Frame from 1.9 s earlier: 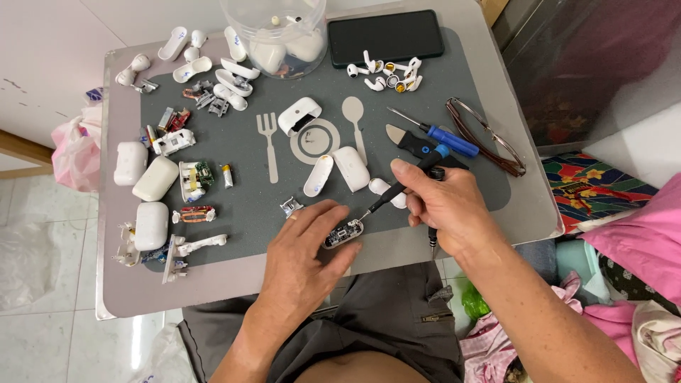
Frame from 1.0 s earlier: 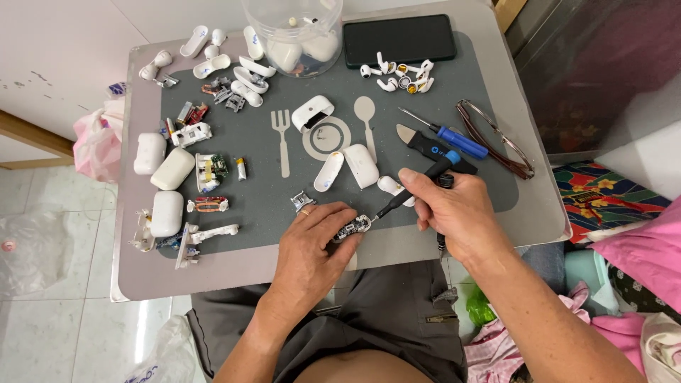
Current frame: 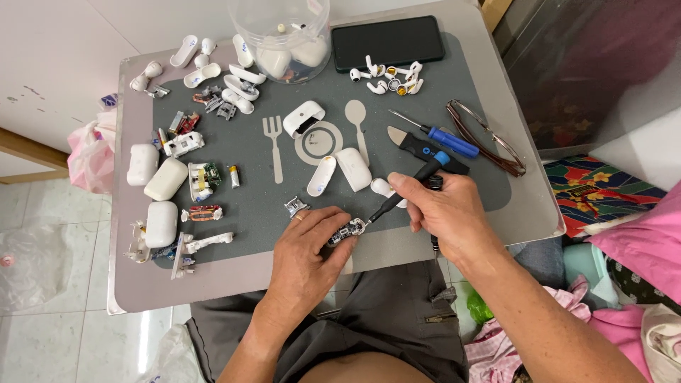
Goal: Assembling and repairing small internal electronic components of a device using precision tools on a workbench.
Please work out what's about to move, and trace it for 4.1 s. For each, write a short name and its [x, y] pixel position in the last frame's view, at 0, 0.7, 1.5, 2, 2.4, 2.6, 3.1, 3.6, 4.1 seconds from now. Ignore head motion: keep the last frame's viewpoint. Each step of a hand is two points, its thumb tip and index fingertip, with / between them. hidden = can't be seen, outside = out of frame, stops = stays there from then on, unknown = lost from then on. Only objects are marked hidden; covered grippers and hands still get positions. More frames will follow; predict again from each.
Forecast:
opened white earbud case with exposed circuit board: [346, 232] [347, 231] [346, 231] [351, 231] [339, 227] [329, 229] stops
black screwdriver with blue cap: [408, 187] [412, 185] [414, 186] [417, 186] [421, 184] [414, 192] [396, 186] stops
black precision screwdriver with silver rings: [435, 214] [436, 214] [435, 215] [436, 215] [443, 212] [435, 179] [438, 158] [491, 158] [467, 198]
left hand: [354, 234]/[351, 217] [356, 234]/[353, 216] [357, 236]/[351, 216] [362, 235]/[360, 218] [343, 231]/[342, 211] [336, 235]/[334, 212] [344, 236]/[335, 210] stops
right hand: [391, 175]/[412, 203] [392, 174]/[413, 204] [395, 180]/[412, 201] [396, 178]/[418, 201] [402, 169]/[422, 203] [401, 191]/[441, 209] [411, 162]/[421, 157] [476, 152]/[461, 144] [471, 183]/[465, 169]

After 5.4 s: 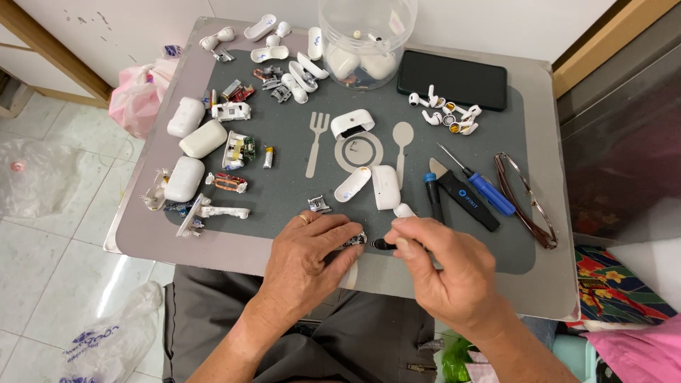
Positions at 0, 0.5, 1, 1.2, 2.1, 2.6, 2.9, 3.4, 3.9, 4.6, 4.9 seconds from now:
opened white earbud case with exposed circuit board: [352, 239] [351, 240] [342, 244] [344, 243] [338, 244] [334, 244] [333, 246] [338, 243] [345, 244] [346, 234] [346, 230]
black precision screwdriver with silver rings: [392, 244] hidden hidden hidden hidden hidden hidden hidden hidden [367, 197] [375, 182]
left hand: [362, 244]/[361, 228] [359, 245]/[358, 224] [353, 243]/[355, 224] [352, 243]/[355, 231] [347, 244]/[353, 226] [346, 242]/[350, 231] [344, 241]/[353, 225] [348, 242]/[351, 228] [340, 244]/[349, 231] [344, 244]/[348, 221] [344, 239]/[349, 217]
right hand: [404, 243]/[398, 225] [371, 244]/[363, 216] [350, 228]/[350, 219] [352, 225]/[329, 220] [341, 227]/[329, 220] [337, 227]/[327, 218] [338, 234]/[319, 212] [344, 228]/[333, 223] [351, 238]/[317, 210] [354, 188]/[330, 149] [371, 164]/[345, 129]

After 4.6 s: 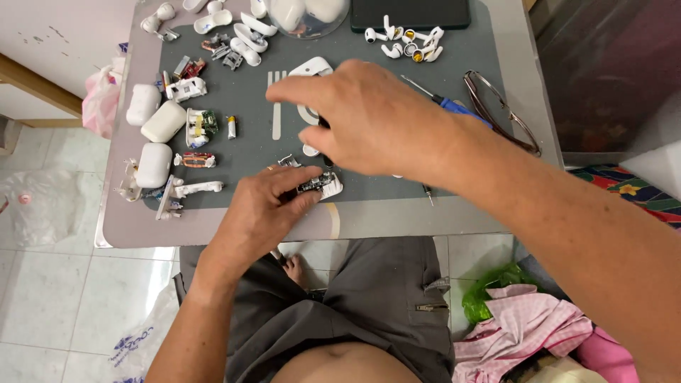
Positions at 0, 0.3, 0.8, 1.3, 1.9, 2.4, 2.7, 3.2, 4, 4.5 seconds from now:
black precision screwdriver with silver rings: [326, 138] [333, 123] [341, 126] [356, 159] [365, 170] [366, 174] hidden hidden hidden hidden
left hand: [319, 195]/[320, 172] [318, 190]/[321, 169] [321, 198]/[325, 178] [336, 202]/[328, 178] [335, 193]/[331, 180] [335, 193]/[331, 179] [334, 193]/[332, 179] [328, 191]/[320, 199] [334, 193]/[331, 178] [332, 192]/[330, 179]
right hand: [309, 132]/[276, 96] [322, 103]/[289, 73] [331, 108]/[296, 71] [340, 147]/[304, 116] [343, 158]/[312, 132] [342, 162]/[311, 136] [336, 164]/[311, 140] [329, 179]/[302, 171] [336, 172]/[318, 155] [325, 175]/[302, 147]

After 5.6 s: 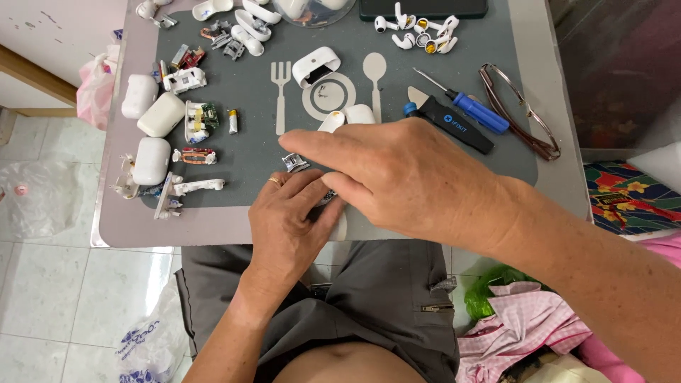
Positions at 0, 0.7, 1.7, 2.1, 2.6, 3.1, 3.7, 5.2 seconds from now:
opened white earbud case with exposed circuit board: [328, 197] [336, 192] [331, 195] [333, 193] [336, 193] [343, 187] [335, 192] [335, 190]
black precision screwdriver with silver rings: hidden [374, 166] hidden hidden [374, 167] [376, 161] [384, 155] [406, 173]
right hand: [330, 166]/[290, 141] [345, 163]/[320, 127] [336, 170]/[308, 145] [338, 170]/[311, 141] [347, 162]/[321, 131] [353, 158]/[325, 122] [359, 149]/[346, 103] [402, 159]/[412, 116]

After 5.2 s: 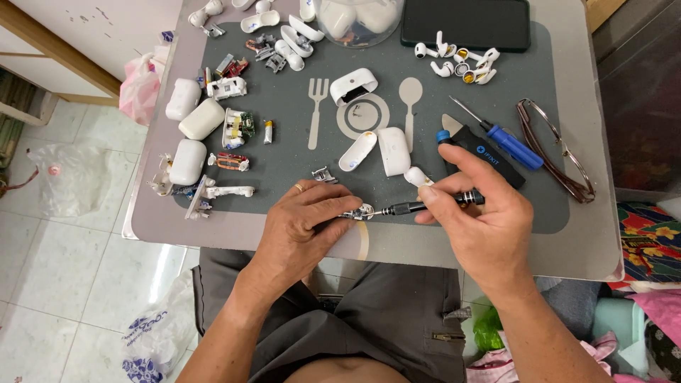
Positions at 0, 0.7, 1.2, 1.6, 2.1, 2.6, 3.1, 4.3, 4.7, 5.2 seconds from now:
left hand: [352, 218]/[360, 203] [357, 217]/[359, 201] [357, 217]/[358, 196] [357, 216]/[358, 196] [357, 217]/[358, 195] [361, 218]/[360, 197] [361, 218]/[360, 195] [367, 218]/[362, 198] [364, 218]/[365, 213] [361, 213]/[362, 214]
right hand: [427, 190]/[441, 150] [433, 188]/[447, 149] [429, 188]/[445, 152] [432, 189]/[449, 153] [440, 182]/[456, 148] [439, 173]/[454, 145] [430, 168]/[443, 143] [430, 170]/[441, 147] [431, 173]/[442, 150] [443, 171]/[454, 150]

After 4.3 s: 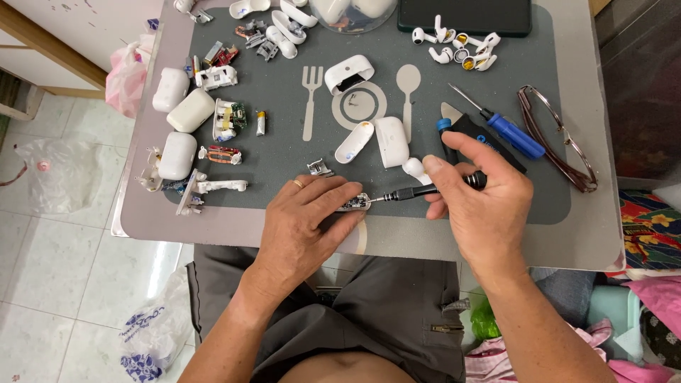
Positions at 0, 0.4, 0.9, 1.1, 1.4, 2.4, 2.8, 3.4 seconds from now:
black precision screwdriver with silver rings: [431, 189] [430, 191] [436, 191] [435, 192] [434, 193] [535, 257] [492, 223] [446, 274]
left hand: [364, 211]/[359, 189] [361, 210]/[363, 205] [358, 205]/[359, 206] [359, 205]/[359, 202] [361, 206]/[357, 190] [385, 233]/[389, 214] [388, 228]/[382, 236] [385, 233]/[388, 216]
right hand: [429, 159]/[441, 136] [431, 163]/[442, 139] [442, 160]/[454, 138] [440, 162]/[453, 138] [438, 163]/[454, 136] [494, 202]/[491, 199] [512, 216]/[515, 182] [443, 278]/[453, 267]

